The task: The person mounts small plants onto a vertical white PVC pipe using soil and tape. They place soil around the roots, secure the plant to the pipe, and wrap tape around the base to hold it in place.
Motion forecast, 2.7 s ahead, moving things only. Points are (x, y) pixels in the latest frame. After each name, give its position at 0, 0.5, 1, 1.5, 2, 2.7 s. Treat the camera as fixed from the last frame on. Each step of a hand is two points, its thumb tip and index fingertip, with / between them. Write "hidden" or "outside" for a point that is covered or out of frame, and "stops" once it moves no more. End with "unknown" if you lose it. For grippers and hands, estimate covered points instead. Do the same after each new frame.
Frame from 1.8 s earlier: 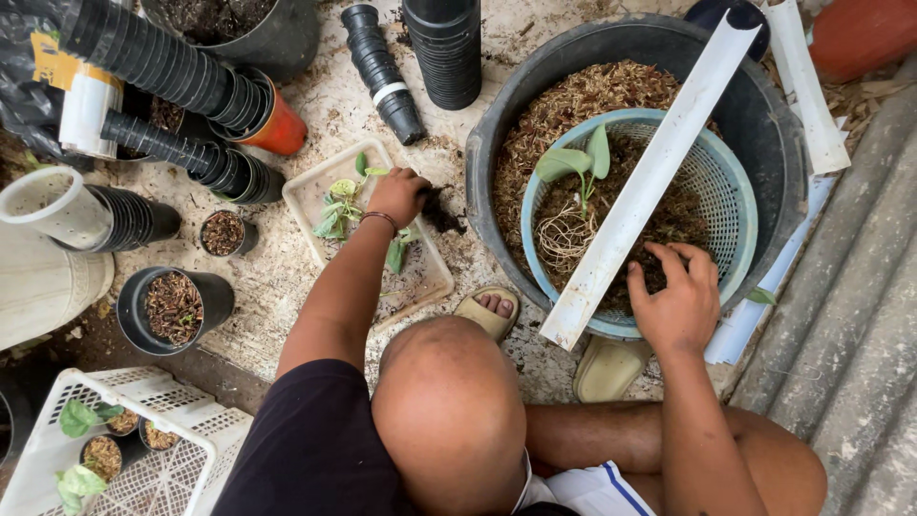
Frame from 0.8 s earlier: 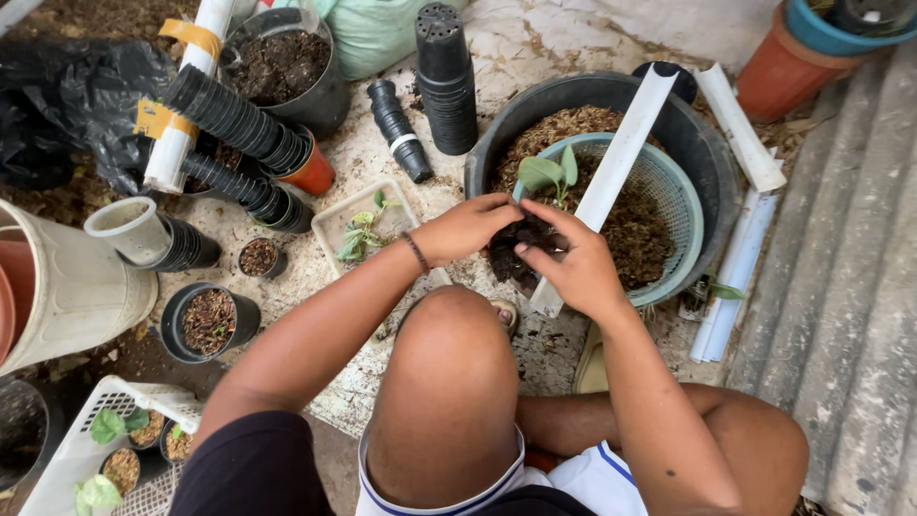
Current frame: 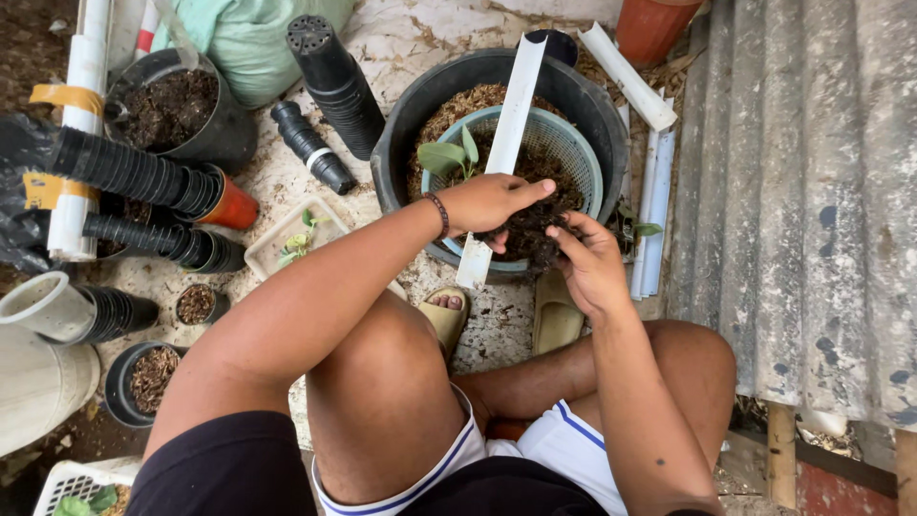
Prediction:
dark clump of soil: (533, 234) (500, 227) (513, 230) (514, 239) (506, 227) (557, 240)
left hand: (550, 186)/(533, 221) (497, 168)/(478, 197) (507, 156)/(482, 178) (520, 236)/(501, 232) (508, 209)/(492, 204) (514, 226)/(527, 206)
right hand: (557, 231)/(556, 222) (518, 232)/(515, 225) (525, 242)/(524, 232) (534, 236)/(534, 226) (534, 259)/(533, 249) (605, 235)/(603, 229)

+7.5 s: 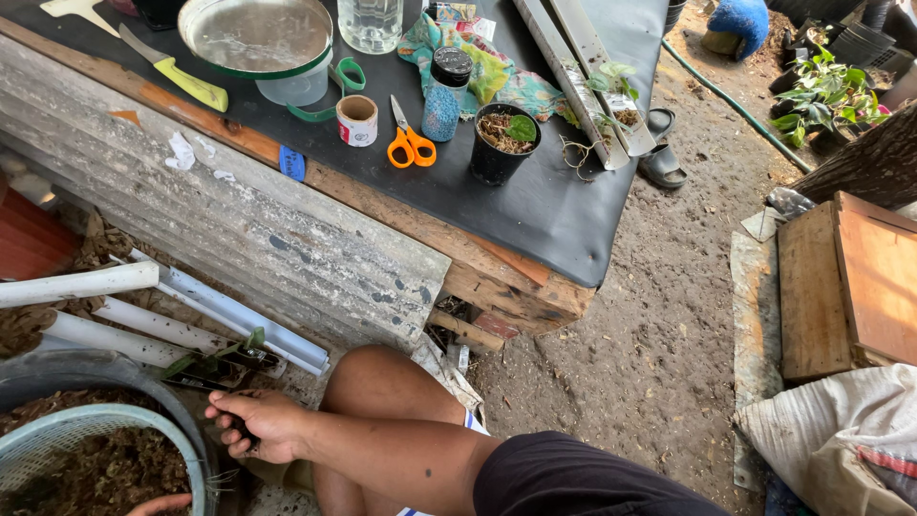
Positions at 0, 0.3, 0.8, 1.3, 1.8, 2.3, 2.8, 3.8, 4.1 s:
dark clump of soil: (244, 427) (239, 424) (236, 423) (223, 447) outside outside outside (115, 500) outside
left hand: (191, 472)/(189, 466) (190, 464)/(189, 457) (187, 469)/(187, 461) outside outside outside outside outside outside
right hand: (211, 395)/(212, 417) (217, 385)/(231, 417) (217, 386)/(230, 421) (216, 417)/(193, 427) outside outside outside outside/(92, 508) outside

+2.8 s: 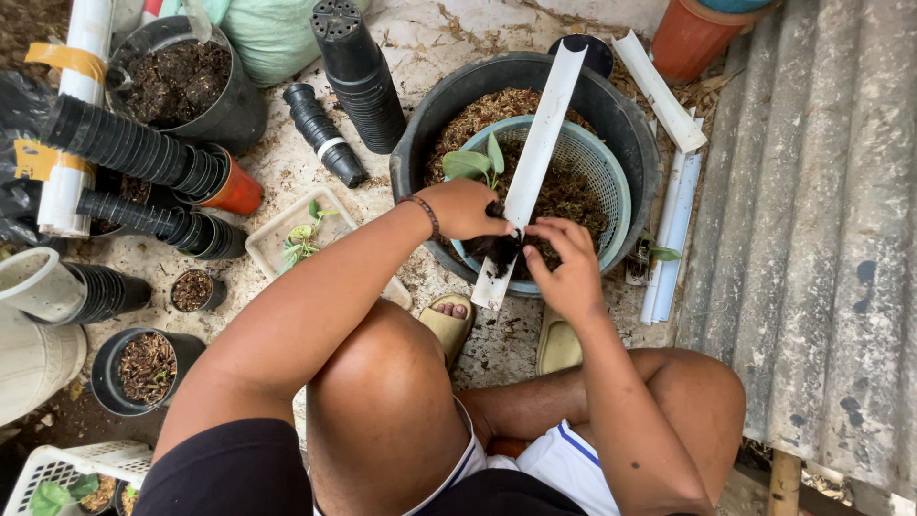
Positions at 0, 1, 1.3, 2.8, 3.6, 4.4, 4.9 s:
dark clump of soil: (502, 249) (612, 231) (508, 237) (502, 244) (499, 224) (511, 225) (519, 226)
left hand: (510, 231)/(487, 217) (501, 163)/(483, 174) (496, 222)/(495, 213) (501, 217)/(486, 204) (501, 216)/(482, 205) (496, 187)/(478, 185) (494, 228)/(522, 209)
right hand: (523, 252)/(527, 231) (599, 229)/(600, 218) (547, 217)/(551, 204) (514, 242)/(509, 222) (506, 273)/(501, 243) (515, 275)/(520, 238) (538, 239)/(560, 204)

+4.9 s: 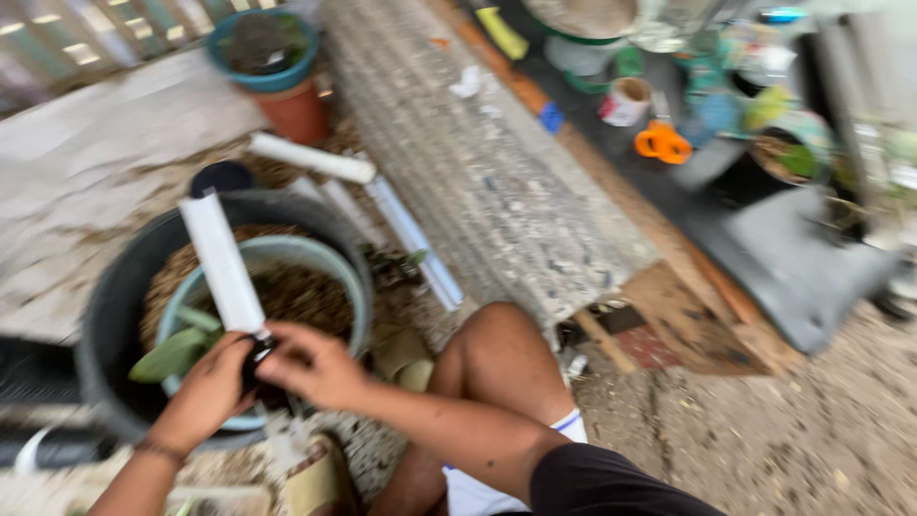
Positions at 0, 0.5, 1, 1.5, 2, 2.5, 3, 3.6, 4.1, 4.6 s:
dark clump of soil: (258, 367) (265, 374) (276, 382) (277, 392) (271, 402) (273, 407) (263, 410) (259, 392) (275, 380) (283, 386)
left hand: (249, 381)/(258, 348) (239, 339)/(252, 311) (247, 332)/(262, 353) (244, 372)/(245, 381) (267, 401)/(246, 375) (269, 404)/(248, 373) (230, 363)/(235, 354) (246, 366)/(244, 350) (255, 349)/(241, 347) (261, 354)/(253, 347)
right hand: (266, 370)/(265, 328) (262, 369)/(260, 351) (264, 350)/(264, 344) (276, 333)/(274, 323) (261, 385)/(251, 376) (279, 411)/(260, 390) (264, 406)/(254, 384) (267, 355)/(264, 343) (273, 346)/(266, 334) (277, 363)/(270, 346)

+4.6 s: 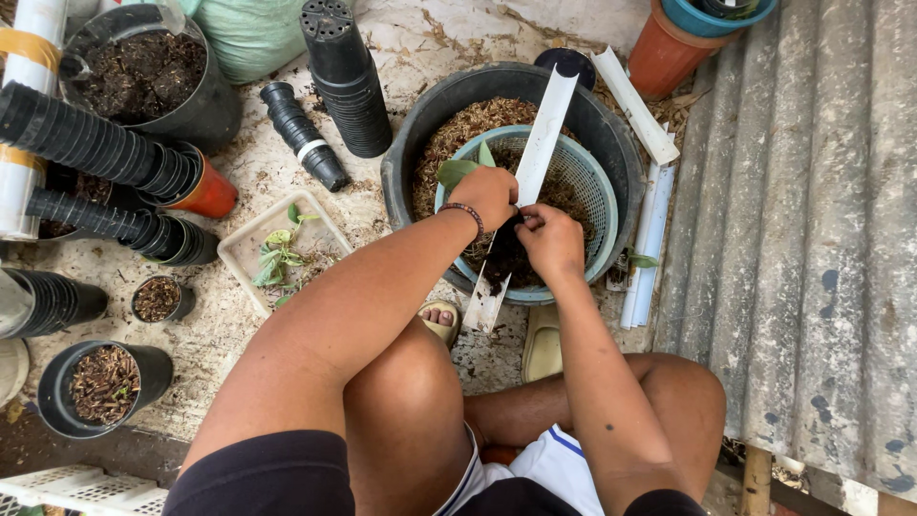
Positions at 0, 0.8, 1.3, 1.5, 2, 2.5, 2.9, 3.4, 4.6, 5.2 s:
long white PVC half-pipe: (526, 192) (526, 192) (526, 192) (583, 188) (678, 189) (724, 188) (703, 199) (677, 156) (680, 108) (673, 124)
dark clump of soil: (506, 249) (503, 263) (511, 264) (530, 258) (580, 256) (606, 253) (593, 269) (578, 269) (607, 242) (602, 239)
left hand: (513, 213)/(510, 203) (502, 222)/(505, 221) (515, 223)/(516, 212) (536, 210)/(533, 199) (598, 202)/(603, 202) (621, 179)/(637, 181) (612, 174)/(630, 184) (595, 172)/(611, 176) (592, 147)/(628, 160) (586, 152)/(627, 161)
right hand: (519, 230)/(524, 213) (515, 243)/(517, 229) (525, 237)/(523, 229) (549, 230)/(548, 219) (607, 232)/(627, 198) (645, 228)/(651, 189) (637, 247)/(635, 214) (614, 253)/(615, 214) (639, 208)/(655, 177) (635, 208)/(640, 186)

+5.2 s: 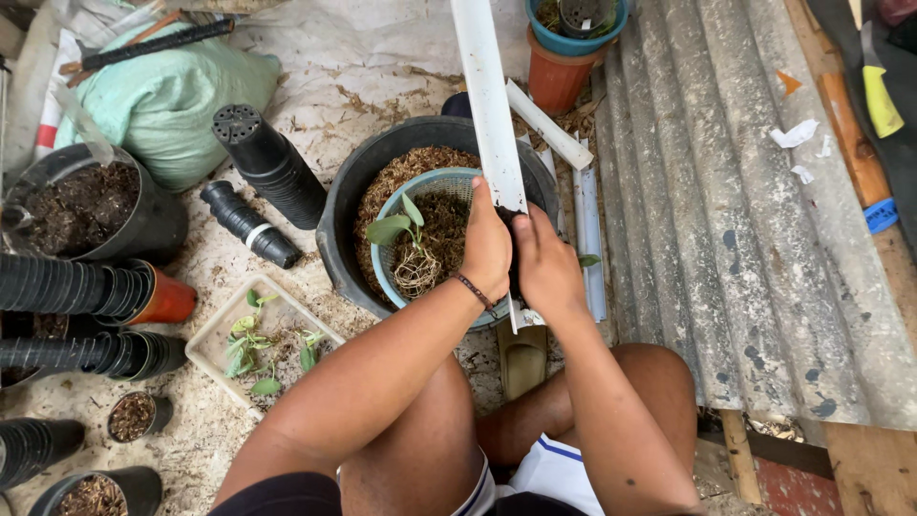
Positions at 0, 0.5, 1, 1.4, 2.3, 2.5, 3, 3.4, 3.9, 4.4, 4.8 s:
long white PVC half-pipe: (497, 152) (496, 149) (504, 154) (505, 160) (514, 171) (514, 176) (564, 155) (576, 149) (543, 147) (417, 135) (441, 171)
dark clump of soil: (512, 251) (518, 235) (519, 258) (530, 263) (538, 274) (534, 273) (568, 245) (574, 241) (543, 221) (412, 200) (404, 253)
left hand: (477, 181)/(518, 180) (474, 183)/(519, 189) (477, 186)/(529, 179) (469, 177)/(527, 185) (475, 181)/(536, 199) (474, 186)/(535, 202) (547, 253)/(558, 202) (562, 273)/(567, 198) (553, 205)/(549, 187) (416, 171)/(421, 165) (417, 223)/(424, 227)
right hand: (523, 219)/(528, 199) (515, 232)/(539, 198) (493, 297)/(531, 216) (531, 328)/(559, 213) (543, 331)/(561, 244) (565, 288)/(582, 235) (577, 256)/(561, 233) (587, 253)/(578, 216) (558, 236)/(559, 201) (474, 281)/(463, 241) (473, 294)/(464, 267)

